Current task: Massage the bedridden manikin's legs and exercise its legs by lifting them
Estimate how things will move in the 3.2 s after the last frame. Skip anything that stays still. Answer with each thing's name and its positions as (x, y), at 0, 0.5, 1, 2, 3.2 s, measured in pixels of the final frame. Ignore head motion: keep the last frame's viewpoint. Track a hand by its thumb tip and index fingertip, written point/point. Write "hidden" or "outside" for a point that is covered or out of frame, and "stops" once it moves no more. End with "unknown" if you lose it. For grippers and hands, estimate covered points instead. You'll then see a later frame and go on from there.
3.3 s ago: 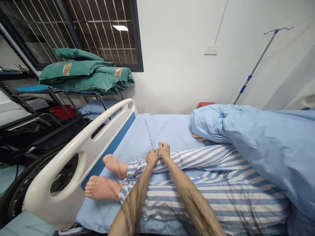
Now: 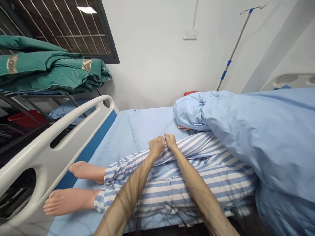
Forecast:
left hand: (161, 139)/(161, 143) (162, 144)/(162, 148) (162, 143)/(161, 147) (172, 140)/(171, 143) (183, 138)/(182, 140)
right hand: (164, 133)/(167, 141) (166, 131)/(168, 138) (175, 133)/(178, 140) unknown

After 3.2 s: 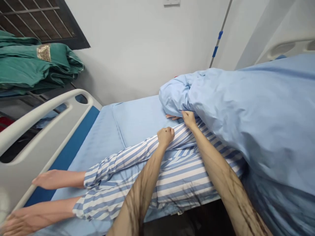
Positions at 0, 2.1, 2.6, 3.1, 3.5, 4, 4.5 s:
left hand: (170, 129)/(169, 131) (113, 151)/(117, 154) (113, 152)/(117, 154) (131, 142)/(133, 145) (132, 142)/(134, 145) (134, 140)/(136, 144) (151, 133)/(153, 136)
right hand: (181, 109)/(181, 117) (110, 144)/(112, 151) (132, 138)/(135, 144) (134, 135)/(135, 142) (134, 124)/(137, 131) (152, 126)/(155, 134) (154, 125)/(155, 132)

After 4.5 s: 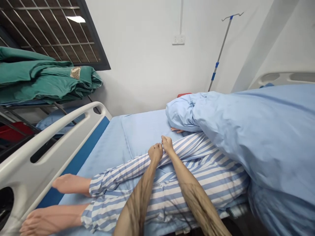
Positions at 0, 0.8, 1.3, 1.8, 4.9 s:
right hand: (162, 136)/(163, 143) (175, 131)/(177, 139) (175, 132)/(177, 138) (182, 128)/(179, 133) (122, 153)/(126, 161)

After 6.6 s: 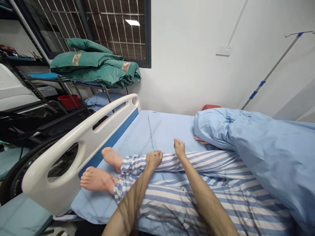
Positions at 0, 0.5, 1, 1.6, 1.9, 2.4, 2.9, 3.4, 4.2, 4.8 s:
left hand: (159, 152)/(159, 156) (166, 146)/(166, 149) (171, 152)/(170, 153) (173, 150)/(172, 153) (183, 149)/(181, 152) (183, 151)/(182, 153) (186, 148)/(184, 151) (193, 152)/(191, 153) (194, 146)/(193, 149) (203, 150)/(200, 152)
right hand: (174, 140)/(174, 148) (177, 143)/(178, 151) (179, 139)/(178, 139) (191, 143)/(192, 152) (191, 143)/(192, 151) (196, 138)/(197, 146) (198, 143)/(200, 151) (197, 142)/(200, 150) (211, 142)/(211, 150) (211, 138)/(211, 147)

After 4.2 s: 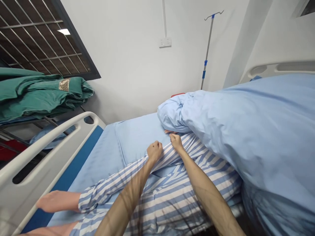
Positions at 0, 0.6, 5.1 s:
left hand: (158, 143)/(160, 146) (168, 143)/(168, 146) unknown
right hand: (170, 134)/(173, 141) (169, 130)/(172, 138) (135, 193)/(143, 205)

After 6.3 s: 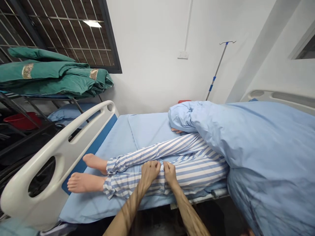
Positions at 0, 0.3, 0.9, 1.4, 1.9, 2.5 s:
right hand: (164, 161)/(166, 171) (164, 161)/(166, 170) (169, 157)/(171, 167) (173, 156)/(174, 166) (180, 151)/(183, 161) (185, 156)/(187, 165)

